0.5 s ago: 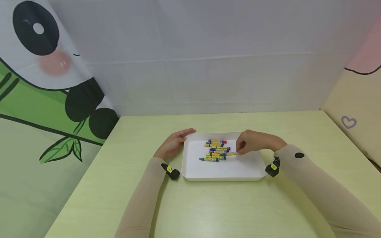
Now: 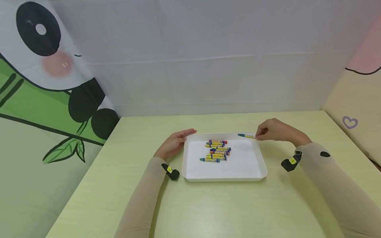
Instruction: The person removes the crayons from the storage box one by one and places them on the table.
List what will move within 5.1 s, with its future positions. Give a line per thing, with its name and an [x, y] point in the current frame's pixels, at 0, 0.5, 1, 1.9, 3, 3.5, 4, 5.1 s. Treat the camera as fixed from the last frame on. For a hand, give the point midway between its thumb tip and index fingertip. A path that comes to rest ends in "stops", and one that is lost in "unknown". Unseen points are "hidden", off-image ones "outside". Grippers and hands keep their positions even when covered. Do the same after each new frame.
dark green crayon: [247, 136] [263, 135] [266, 143] stops
right hand: [251, 140] [264, 141] [267, 147] [266, 141] [230, 136] [226, 142] [226, 144] [225, 148]

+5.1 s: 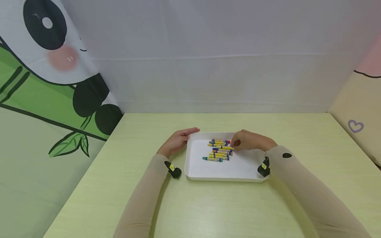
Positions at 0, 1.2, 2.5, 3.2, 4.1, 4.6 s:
yellow crayon: [226, 147] [238, 141] [257, 140] [272, 144] [273, 146] [274, 147]
right hand: [227, 149] [238, 143] [258, 143] [273, 148] [274, 151] [275, 147]

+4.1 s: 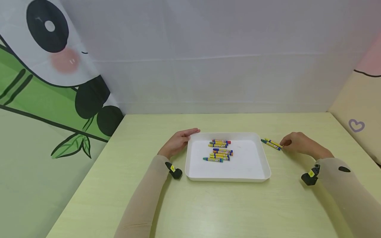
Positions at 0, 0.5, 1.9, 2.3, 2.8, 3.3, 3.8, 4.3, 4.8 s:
blue crayon: [223, 150] [223, 150] [223, 150] [223, 150] [223, 150] [223, 150] [223, 150] [226, 145] [234, 138]
right hand: [275, 148] [276, 143] [237, 139] [231, 144] [226, 148] [225, 151] [224, 151] [227, 146] [236, 141]

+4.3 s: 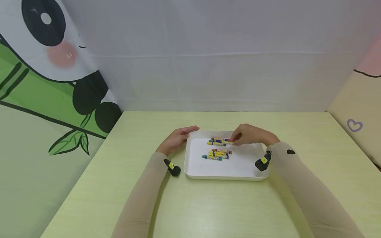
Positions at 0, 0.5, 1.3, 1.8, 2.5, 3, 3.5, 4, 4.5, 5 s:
blue crayon: [226, 142] [234, 135] [254, 131] [265, 134] [275, 137] [277, 141] [278, 141] stops
right hand: [227, 143] [236, 138] [255, 134] [266, 138] [275, 141] [279, 144] [279, 144] [273, 136] [256, 133] [238, 139]

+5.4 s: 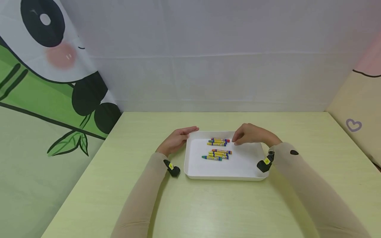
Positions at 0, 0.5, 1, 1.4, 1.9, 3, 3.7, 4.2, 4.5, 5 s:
orange crayon: [221, 151] [221, 151] [221, 152] [222, 150] [225, 143] [247, 130] [265, 130] [275, 133] [280, 136] [282, 138]
right hand: [229, 143] [223, 151] [222, 153] [223, 150] [225, 144] [248, 133] [265, 133] [276, 137] [280, 139] [283, 141]

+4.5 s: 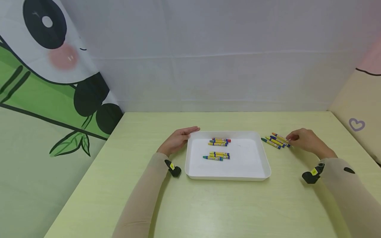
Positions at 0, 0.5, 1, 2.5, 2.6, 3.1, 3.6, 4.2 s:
right hand: [281, 141] [285, 143] [284, 144] [252, 135] [249, 136] [235, 139] [226, 144] [222, 151]

